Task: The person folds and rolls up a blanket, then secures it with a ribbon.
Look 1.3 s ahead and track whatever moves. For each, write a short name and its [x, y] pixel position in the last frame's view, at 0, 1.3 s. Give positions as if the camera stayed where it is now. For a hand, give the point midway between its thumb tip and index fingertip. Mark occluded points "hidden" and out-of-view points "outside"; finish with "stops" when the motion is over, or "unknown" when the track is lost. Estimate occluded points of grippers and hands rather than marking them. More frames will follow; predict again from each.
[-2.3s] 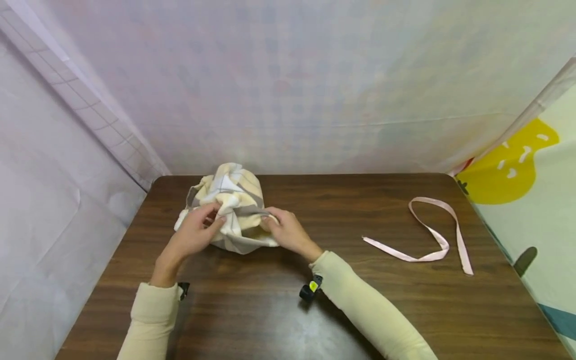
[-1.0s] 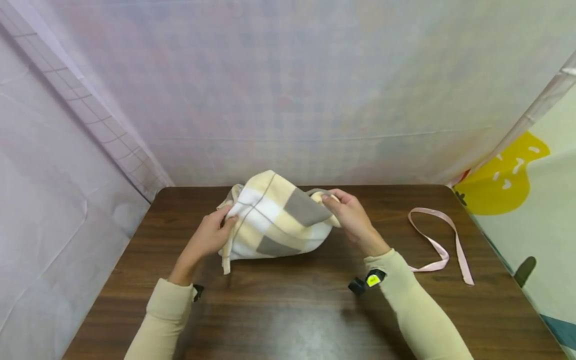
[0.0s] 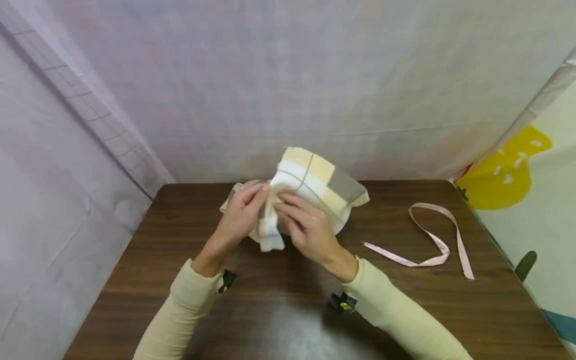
yellow and grey plaid blanket: [301, 195] [298, 211]
left hand: [282, 188] [290, 205]
right hand: [285, 210] [322, 210]

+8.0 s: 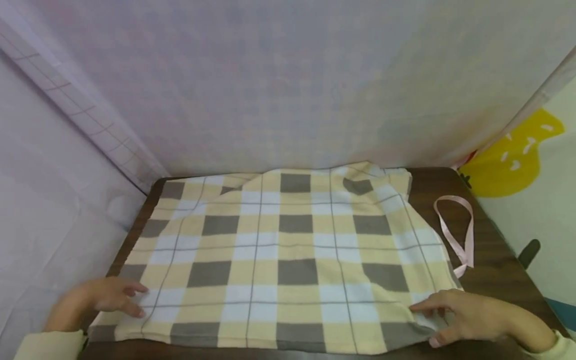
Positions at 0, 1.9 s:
pink ribbon: [457, 234] [489, 222]
left hand: [158, 297] [188, 219]
right hand: [425, 314] [505, 193]

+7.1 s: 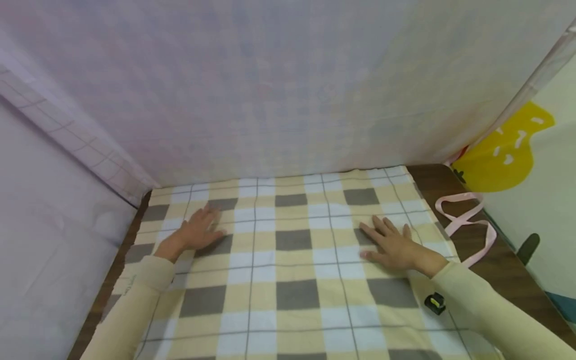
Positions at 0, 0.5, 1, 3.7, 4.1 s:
left hand: [231, 219] [235, 242] [180, 285] [111, 270] unknown
right hand: [369, 236] [373, 252] [401, 296] [488, 282] unknown

